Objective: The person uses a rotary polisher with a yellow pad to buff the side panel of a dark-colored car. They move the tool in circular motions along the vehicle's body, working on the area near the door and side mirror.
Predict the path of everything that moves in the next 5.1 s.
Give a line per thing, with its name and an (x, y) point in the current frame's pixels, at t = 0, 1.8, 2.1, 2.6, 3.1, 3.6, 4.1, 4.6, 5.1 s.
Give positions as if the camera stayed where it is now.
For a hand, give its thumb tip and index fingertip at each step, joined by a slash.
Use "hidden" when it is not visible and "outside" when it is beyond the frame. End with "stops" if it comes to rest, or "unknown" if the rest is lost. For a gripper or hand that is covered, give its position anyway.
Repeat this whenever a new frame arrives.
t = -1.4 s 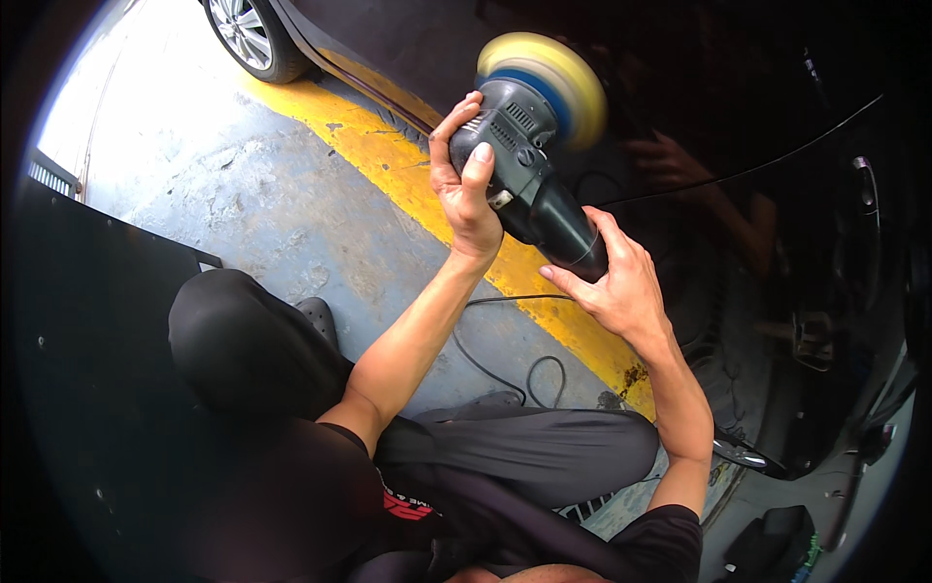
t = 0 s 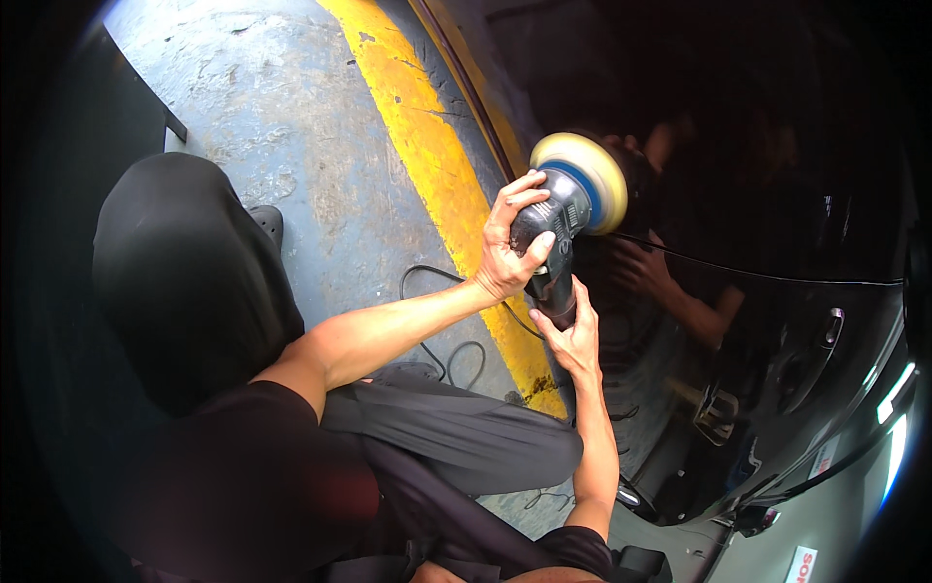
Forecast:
black rotary polisher with yellow pad: (559, 219) (497, 129) (497, 94) (499, 62) (535, 91) (491, 61) (500, 124) (525, 180) (539, 243)
left hand: (551, 238)/(546, 194) (477, 98)/(478, 71) (474, 56)/(478, 31) (481, 25)/outside (522, 73)/(534, 32) (467, 25)/(476, 1) (481, 92)/(481, 77) (506, 158)/(503, 128) (538, 237)/(521, 196)
right hand: (531, 311)/(562, 273) (472, 216)/(509, 181) (471, 183)/(510, 156) (466, 155)/(513, 128) (483, 189)/(526, 151) (463, 156)/(511, 125) (483, 225)/(526, 185) (505, 279)/(545, 236) (520, 326)/(556, 289)

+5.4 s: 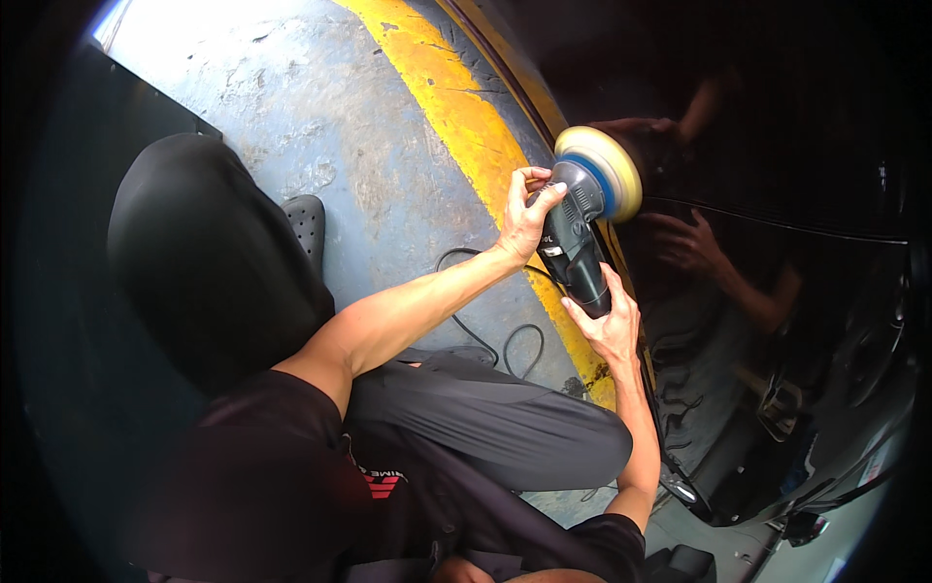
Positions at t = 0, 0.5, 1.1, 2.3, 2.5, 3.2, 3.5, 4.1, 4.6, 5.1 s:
black rotary polisher with yellow pad: (580, 214) (562, 204) (554, 205) (539, 167) (534, 160) (517, 133) (510, 125) (483, 82) (468, 65) (501, 121)
left hand: (561, 186)/(546, 172) (533, 175)/(531, 170) (525, 175)/(526, 173) (511, 135)/(512, 133) (505, 126)/(507, 125) (486, 100)/(490, 100) (478, 92)/(482, 92) (451, 41)/(462, 47) (438, 29)/(448, 35) (466, 88)/(473, 88)
right hand: (566, 300)/(601, 261) (552, 287)/(586, 249) (543, 287)/(579, 250) (530, 253)/(567, 212) (525, 244)/(563, 203) (507, 220)/(544, 185) (502, 211)/(541, 175) (474, 159)/(519, 124) (459, 141)/(503, 105) (498, 208)/(533, 161)

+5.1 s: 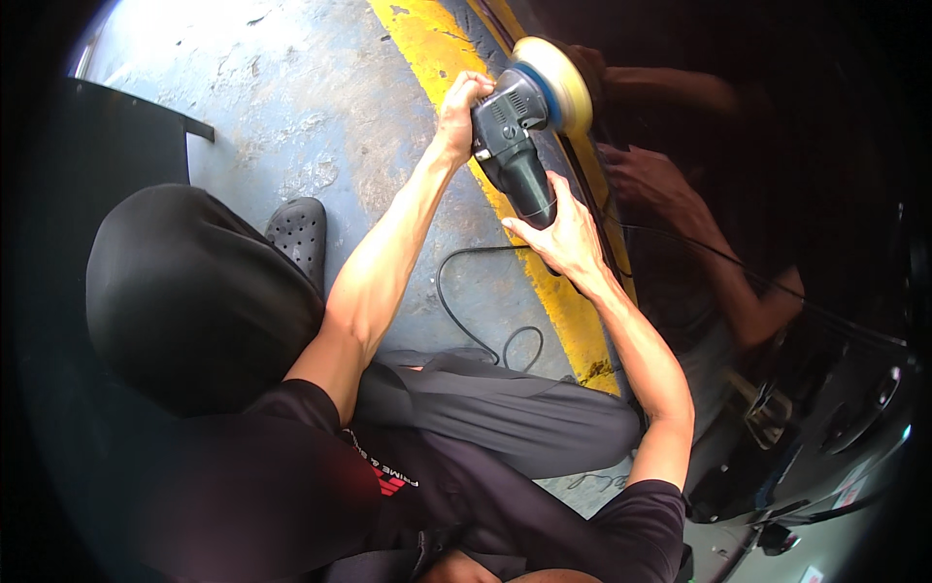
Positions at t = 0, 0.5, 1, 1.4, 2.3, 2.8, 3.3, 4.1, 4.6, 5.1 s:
black rotary polisher with yellow pad: (518, 128) (545, 190) (572, 223) (548, 153) (543, 145) (590, 220) (545, 111) (566, 174) (582, 223) (554, 164)
left hand: (482, 88)/(489, 88) (514, 155)/(519, 148) (544, 185)/(544, 175) (513, 102)/(516, 97) (504, 102)/(511, 97) (564, 182)/(560, 171) (509, 48)/(511, 49) (534, 137)/(535, 129) (561, 195)/(559, 183) (523, 127)/(531, 121)
right hand: (509, 223)/(549, 173) (537, 284)/(568, 234) (548, 305)/(579, 258) (526, 252)/(562, 200) (531, 249)/(563, 201) (558, 309)/(581, 266) (518, 215)/(543, 175) (554, 276)/(582, 227) (564, 312)/(591, 270) (545, 262)/(575, 216)

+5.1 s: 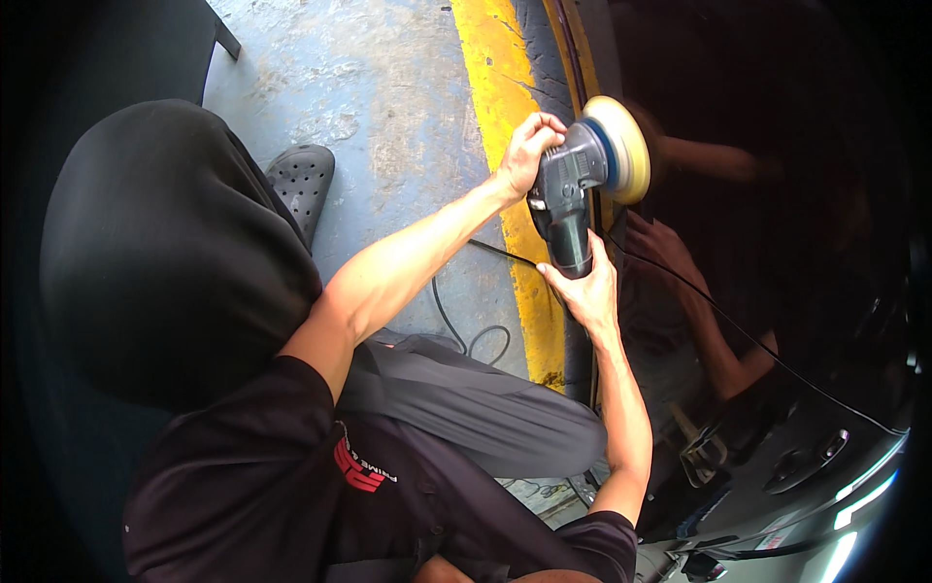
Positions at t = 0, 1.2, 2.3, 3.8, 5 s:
black rotary polisher with yellow pad: (574, 178) (540, 76) (571, 215) (559, 85) (623, 109)
left hand: (556, 136)/(563, 132) (520, 21)/(534, 25) (556, 177)/(562, 171) (541, 29)/(550, 31) (613, 48)/(609, 36)
right hand: (542, 267)/(578, 230) (507, 158)/(556, 125) (535, 286)/(568, 252) (524, 179)/(564, 145) (577, 216)/(621, 170)

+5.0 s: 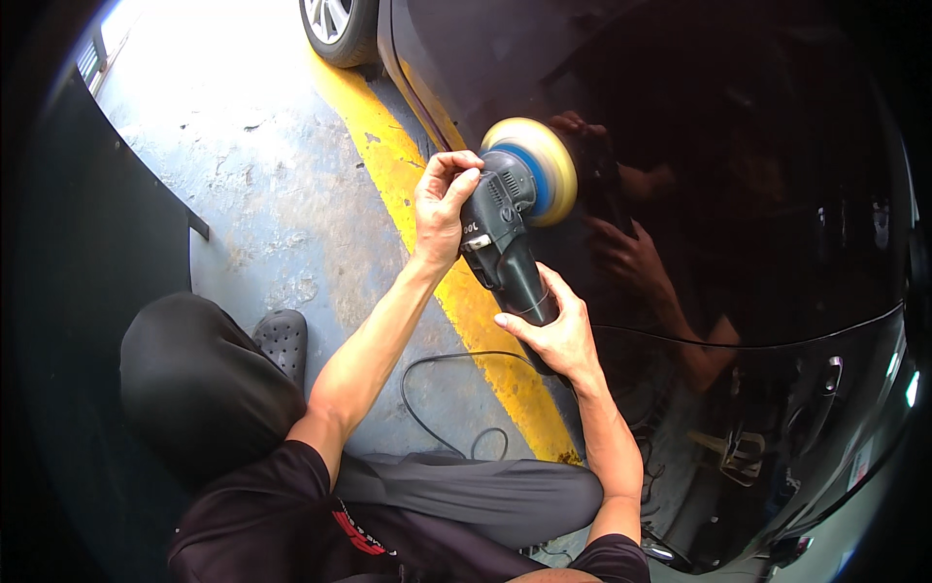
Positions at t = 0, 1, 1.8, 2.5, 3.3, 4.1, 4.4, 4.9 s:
black rotary polisher with yellow pad: (505, 216) (535, 241) (529, 166) (706, 251) (801, 307) (830, 173) (840, 243) (821, 312)
left hand: (478, 170)/(474, 160) (515, 265)/(488, 199) (501, 184)/(486, 109) (695, 304)/(777, 248) (826, 356)/(880, 330) unknown
right hand: (499, 318)/(527, 263) (528, 350)/(559, 291) (499, 280)/(543, 223) (554, 307)/(607, 252) (706, 339)/(719, 270) (766, 222)/(759, 164) (764, 298)/(767, 227) (728, 338)/(741, 276)

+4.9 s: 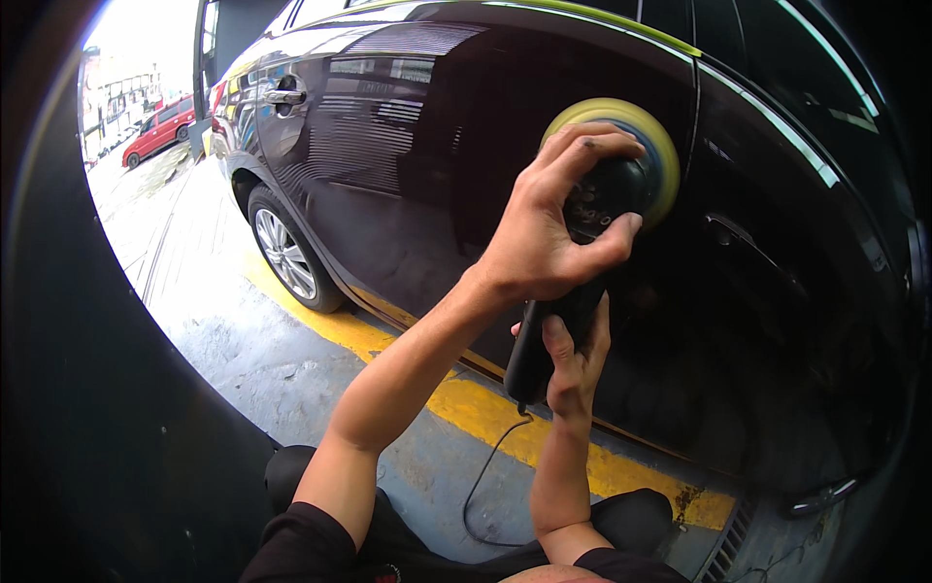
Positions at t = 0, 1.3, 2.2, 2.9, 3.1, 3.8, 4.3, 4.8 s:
black rotary polisher with yellow pad: (590, 229) (551, 257) (417, 263) (414, 274) (411, 288) (467, 259) (442, 311) (428, 333)
left hand: (619, 224)/(628, 147) (585, 262)/(590, 195) (397, 266)/(379, 228) (389, 285)/(372, 252) (389, 296)/(372, 265) (458, 266)/(427, 217) (427, 322)/(404, 288) (406, 338)/(394, 315)
right hand: (543, 314)/(563, 267) (527, 333)/(553, 289) (428, 330)/(445, 283) (426, 341)/(443, 297) (433, 346)/(447, 305) (491, 336)/(509, 288) (470, 371)/(480, 328) (445, 383)/(454, 346)

